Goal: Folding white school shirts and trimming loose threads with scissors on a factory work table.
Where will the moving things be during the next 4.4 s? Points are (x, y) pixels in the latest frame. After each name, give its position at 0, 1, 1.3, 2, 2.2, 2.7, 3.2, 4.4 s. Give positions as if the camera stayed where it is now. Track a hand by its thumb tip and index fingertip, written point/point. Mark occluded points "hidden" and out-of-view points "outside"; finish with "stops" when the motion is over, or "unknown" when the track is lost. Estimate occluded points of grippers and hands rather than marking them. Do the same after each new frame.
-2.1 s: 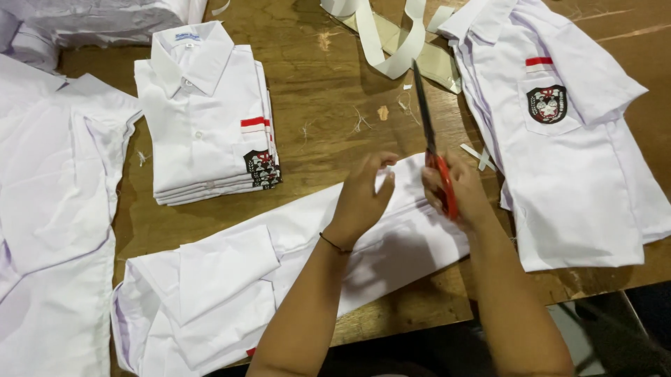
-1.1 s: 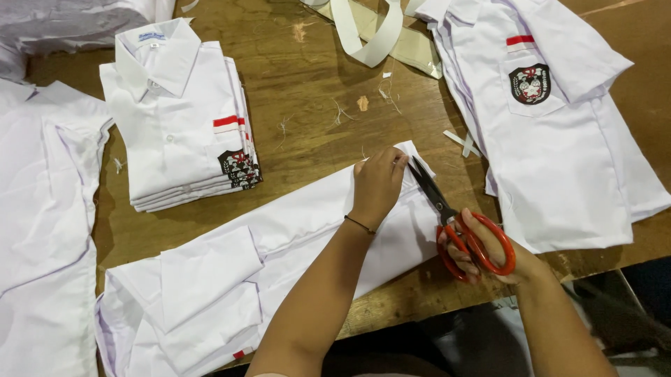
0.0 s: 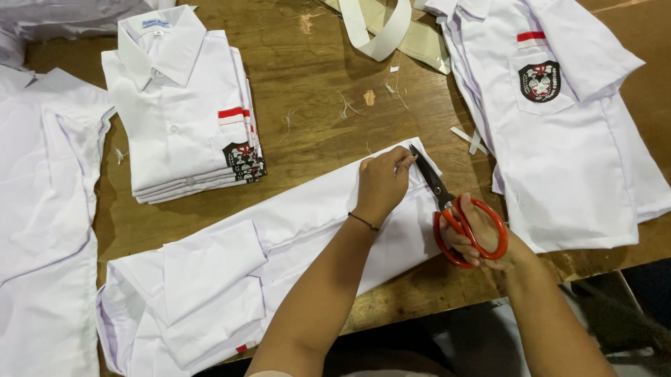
red-handled scissors: (448, 201) (467, 203) stops
left hand: (412, 159)/(411, 162) (345, 148)/(337, 99) (413, 177)/(414, 159) (348, 123)/(351, 124) (330, 133)/(295, 106) (422, 168)/(426, 155) (417, 147)/(413, 146) (410, 143)/(408, 146)
right hand: (465, 188)/(438, 222) (509, 208)/(445, 224) (506, 205)/(446, 224) (500, 209)/(446, 224) (500, 209)/(446, 223) (495, 209)/(446, 222) (492, 212)/(446, 225) (486, 212)/(446, 226)

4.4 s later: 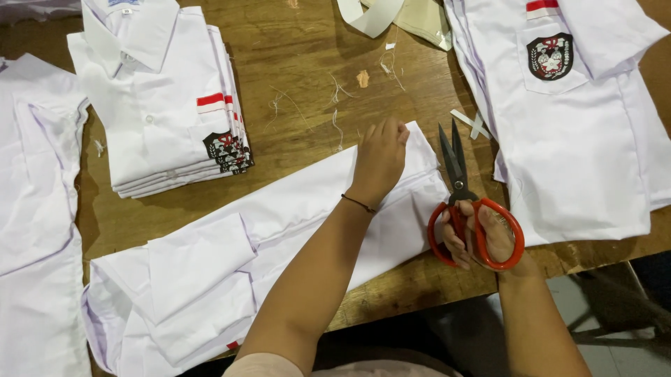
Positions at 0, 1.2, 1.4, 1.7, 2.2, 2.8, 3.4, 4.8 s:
red-handled scissors: (462, 196) (464, 196) (464, 197) (463, 198) (447, 220) (431, 231) (436, 229) (456, 206)
left hand: (403, 129)/(401, 133) (337, 102)/(349, 108) (341, 100)/(355, 106) (382, 113)/(380, 119) (372, 161)/(372, 155) (367, 152)/(368, 159) (385, 133)/(391, 140) (417, 135)/(424, 142)
right hand: (484, 205)/(441, 219) (481, 208)/(446, 216) (482, 208)/(445, 218) (480, 209)/(443, 219) (481, 226)/(440, 257) (459, 230)/(428, 275) (484, 229)/(418, 248) (451, 232)/(471, 214)

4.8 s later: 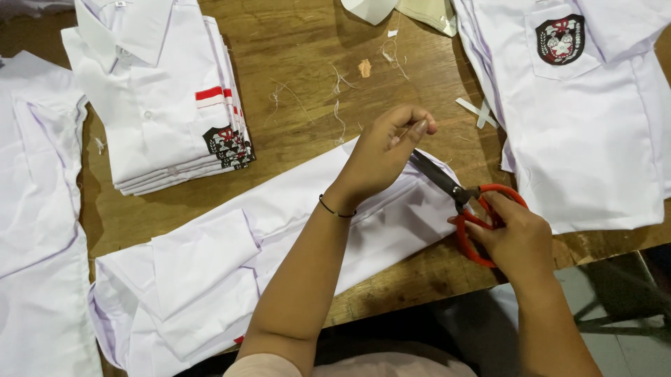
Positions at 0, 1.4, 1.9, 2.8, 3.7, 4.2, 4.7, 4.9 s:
red-handled scissors: (464, 197) (490, 189) (495, 190) (506, 196) (498, 196) (481, 192) (505, 187) (502, 183)
left hand: (426, 123)/(434, 131) (437, 170)/(439, 154) (431, 145)/(428, 149) (412, 137)/(407, 110) (419, 138)/(423, 134) (397, 124)/(402, 123) (387, 128)/(400, 103) (443, 176)/(450, 148)
right hand: (460, 223)/(480, 205) (480, 212)/(494, 192) (480, 214)/(502, 192) (490, 219)/(510, 200) (491, 223)/(503, 201) (484, 220)/(498, 207) (492, 212)/(510, 204) (497, 209)/(510, 195)

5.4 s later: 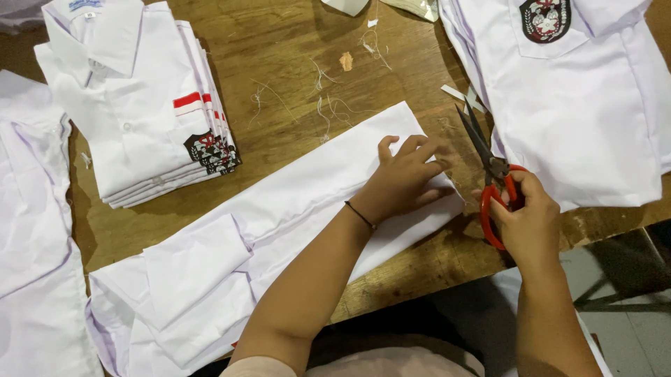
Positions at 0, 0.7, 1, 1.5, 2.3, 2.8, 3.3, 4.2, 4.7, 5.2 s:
red-handled scissors: (496, 171) (506, 188) (510, 201) (512, 230) (489, 264) (494, 268) (481, 256) (500, 272) (519, 245) (519, 246)
partly folded white school shirt: (270, 232) (284, 241) (283, 244) (275, 263) (268, 273) (266, 273) (263, 278) (264, 277) (264, 277) (268, 264)
left hand: (444, 191)/(446, 171) (458, 185)/(455, 180) (434, 230)/(439, 228) (424, 255)/(422, 251) (395, 230)/(400, 232) (391, 228)/(408, 227) (391, 226)/(401, 228) (350, 212)/(354, 220) (421, 225)/(425, 210) (448, 208)/(442, 207)
right hand: (496, 199)/(502, 183) (481, 203)/(495, 196) (469, 226)/(493, 207) (476, 254)/(499, 241) (501, 298)/(514, 272) (498, 300)/(515, 270) (489, 283)/(509, 273) (492, 303)/(505, 276) (506, 266)/(520, 252) (508, 268)/(521, 254)

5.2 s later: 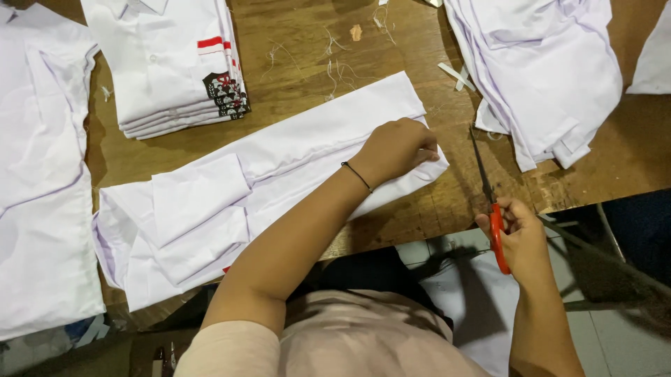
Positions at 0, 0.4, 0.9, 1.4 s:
red-handled scissors: (492, 200) (493, 200) (478, 196) (440, 146)
left hand: (432, 155)/(427, 154) (422, 137)/(417, 144) (371, 129)/(374, 150) (357, 156)/(365, 150)
right hand: (480, 220)/(493, 207) (478, 220)/(494, 210) (467, 221)/(483, 204) (430, 171)/(446, 154)

